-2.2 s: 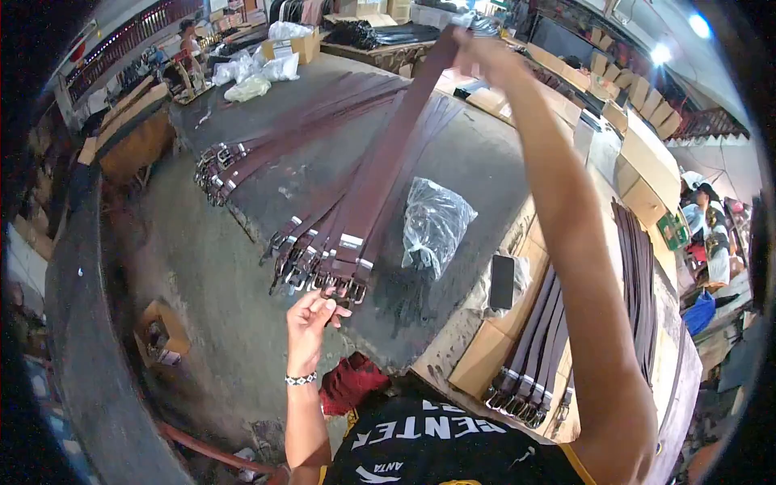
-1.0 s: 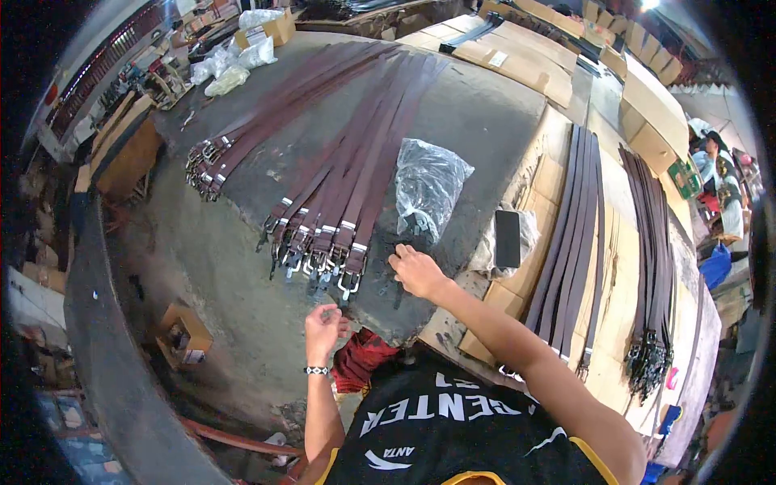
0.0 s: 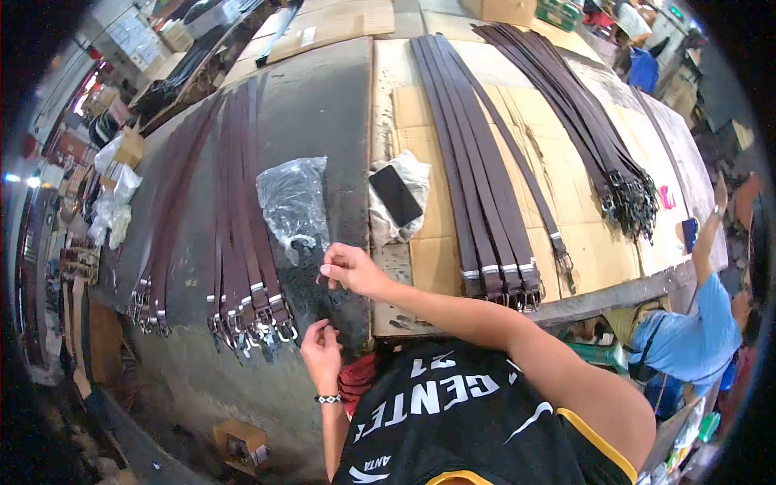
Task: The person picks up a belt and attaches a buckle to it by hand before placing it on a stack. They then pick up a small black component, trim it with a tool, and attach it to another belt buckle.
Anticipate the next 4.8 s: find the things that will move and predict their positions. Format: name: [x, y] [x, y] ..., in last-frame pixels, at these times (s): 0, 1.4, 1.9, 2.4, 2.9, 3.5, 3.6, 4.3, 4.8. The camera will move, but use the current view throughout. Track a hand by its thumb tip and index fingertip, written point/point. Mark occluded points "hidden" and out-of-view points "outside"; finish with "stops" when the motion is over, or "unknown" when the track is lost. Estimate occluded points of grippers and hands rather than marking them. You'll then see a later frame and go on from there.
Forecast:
brown leather belt with buckle: [445, 158] [464, 154] [459, 154] [458, 152] [464, 138] [473, 133] [476, 130] [474, 135] [425, 79]
black plastic hang tag: [323, 274] [487, 276] [479, 259] [482, 260] [474, 273] [489, 281] [490, 282] [475, 312] hidden
left hand: [328, 327]/[328, 322] [467, 254]/[480, 239] [474, 258]/[485, 250] [477, 258]/[481, 259] [467, 263]/[470, 267] [487, 276]/[481, 242] [486, 276]/[482, 244] [481, 289]/[474, 246] [404, 329]/[403, 320]
right hand: [323, 270]/[326, 268] [493, 288]/[493, 283] [484, 271]/[485, 262] [482, 271]/[480, 265] [473, 281]/[471, 273] [493, 292]/[484, 297] [498, 290]/[489, 297] [498, 227]/[473, 249] outside

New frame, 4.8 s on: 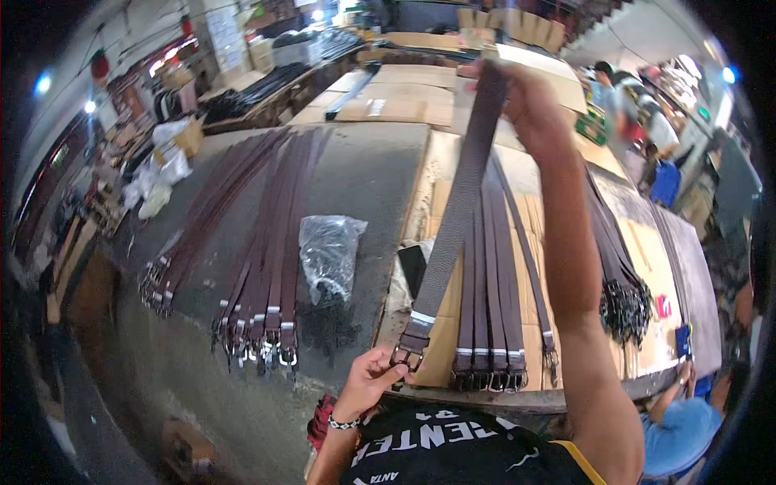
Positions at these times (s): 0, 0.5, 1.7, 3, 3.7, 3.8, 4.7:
brown leather belt with buckle: [467, 182] [302, 160] [268, 264] [268, 264] hidden hidden hidden
brown leather belt with buckle: [468, 273] [468, 273] [468, 273] [468, 273] [468, 273] [468, 273] [484, 262]
black plastic hang tag: hidden hidden hidden [326, 334] [430, 365] [459, 362] [522, 362]
left hand: [403, 367]/[404, 360] [291, 363]/[292, 356] [255, 368]/[252, 366] [322, 353]/[315, 344] [422, 361]/[429, 368] [447, 360]/[454, 371] [473, 361]/[466, 363]
right hand: [500, 60]/[475, 65] [287, 6]/[271, 21] [351, 322]/[353, 320] [334, 319]/[335, 327] [434, 353]/[426, 358] [465, 351]/[459, 356] [525, 361]/[524, 360]

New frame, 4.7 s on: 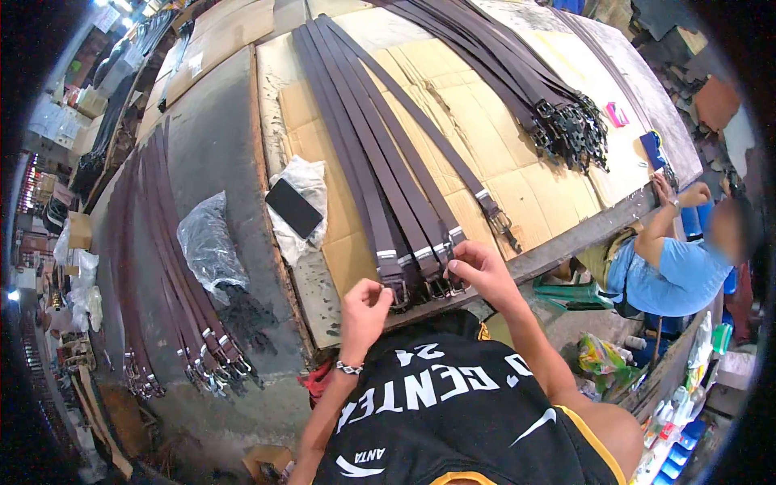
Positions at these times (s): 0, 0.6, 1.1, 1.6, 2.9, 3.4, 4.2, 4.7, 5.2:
brown leather belt with buckle: [352, 158] [337, 139] [337, 142] [337, 142] [337, 142] [307, 132] [142, 208] [176, 285] [180, 265]
black plastic hang tag: [447, 267] [373, 271] [358, 250] [372, 269] [383, 291] hidden hidden [258, 382] [249, 378]
left hand: [388, 289]/[383, 295] [342, 260]/[349, 242] [347, 257]/[359, 248] [353, 264]/[365, 260] [373, 289]/[352, 245] [329, 348]/[328, 330] [234, 410]/[224, 403] [236, 378]/[233, 368] [240, 383]/[226, 385]
right hand: [451, 265]/[451, 262] [382, 287]/[384, 276] [371, 272]/[370, 266] [375, 279]/[378, 278] [391, 272]/[384, 294] [235, 25]/[223, 43] unknown

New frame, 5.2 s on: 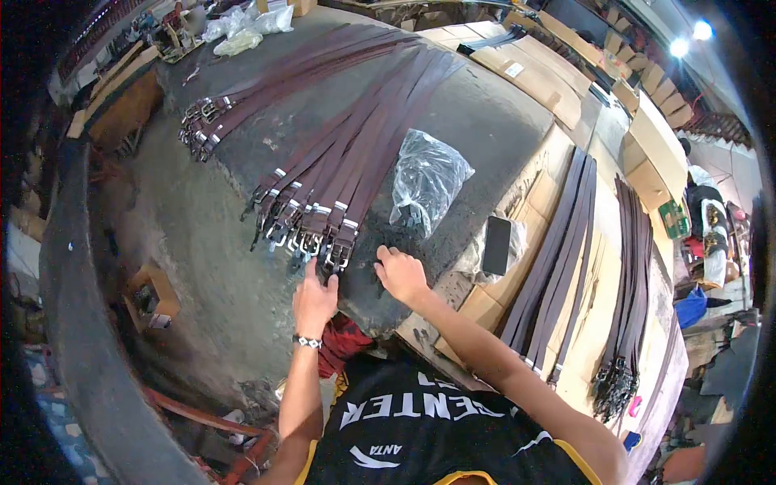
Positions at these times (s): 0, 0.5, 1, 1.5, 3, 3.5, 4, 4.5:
brown leather belt with buckle: [549, 242] [549, 242] [549, 242] [549, 242] [549, 242] [549, 242] [574, 282] [583, 278]
black plastic hang tag: hidden hidden [422, 255] [391, 246] [549, 385] [549, 394] [555, 396] [540, 371]
left hand: [332, 278]/[312, 258] [337, 306]/[329, 301] [380, 284]/[374, 279] [378, 277]/[374, 268] [490, 371]/[477, 360] [523, 371]/[511, 362] [515, 379]/[506, 377] [546, 343]/[561, 334]
right hand: [381, 269]/[385, 254] [389, 267]/[379, 258] [432, 250]/[434, 251] [415, 240]/[416, 241] [550, 391]/[546, 389] [545, 400]/[541, 400] [552, 402]/[547, 400] [539, 383]/[535, 374]

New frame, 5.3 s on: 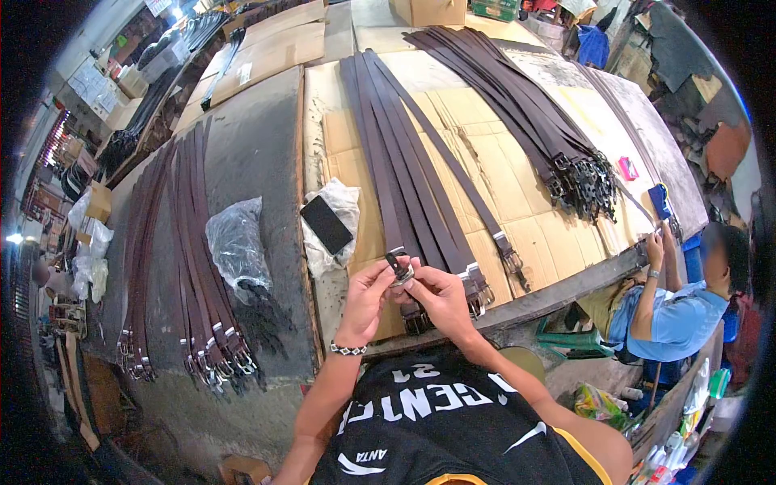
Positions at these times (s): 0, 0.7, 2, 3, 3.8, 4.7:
brown leather belt with buckle: [381, 170] [380, 172] [379, 179] [242, 127] [160, 274] [187, 286]
black plastic hang tag: [396, 266] [398, 267] [407, 298] hidden hidden hidden
left hand: [391, 270]/[403, 261] [390, 273]/[406, 265] [410, 293]/[413, 266] [282, 400]/[280, 391] [199, 393]/[196, 385] [221, 383]/[213, 377]
right hand: [407, 283]/[401, 279] [409, 284]/[404, 286] [411, 305]/[403, 309] unknown

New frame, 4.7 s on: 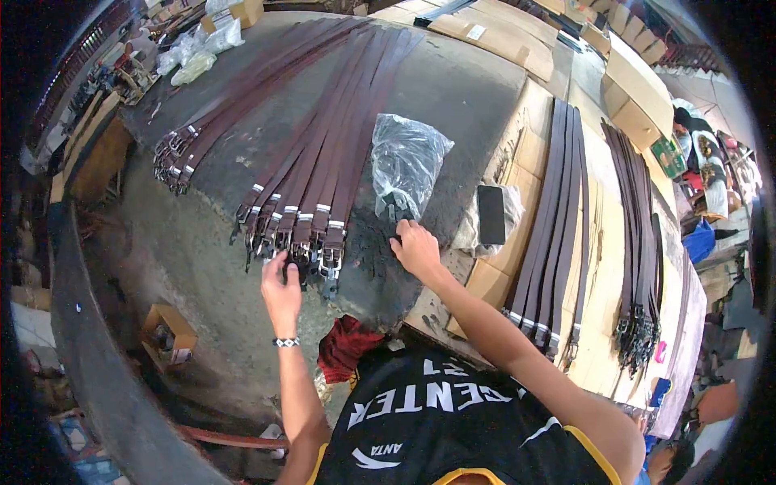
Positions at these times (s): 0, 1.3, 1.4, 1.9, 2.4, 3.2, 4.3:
black plastic hang tag: hidden [397, 237] [391, 245] [396, 248] [426, 276] [436, 288] [462, 295]
left hand: [291, 267]/[285, 254] [383, 238]/[375, 225] [386, 234]/[383, 226] [400, 252]/[409, 243] [432, 286]/[445, 278] [455, 305]/[463, 268] [458, 302]/[456, 305]
right hand: [395, 240]/[403, 233] [411, 234]/[402, 237] [408, 242]/[400, 245] [429, 252]/[425, 259] [450, 291]/[448, 299] [470, 306]/[467, 302] [482, 320]/[488, 305]

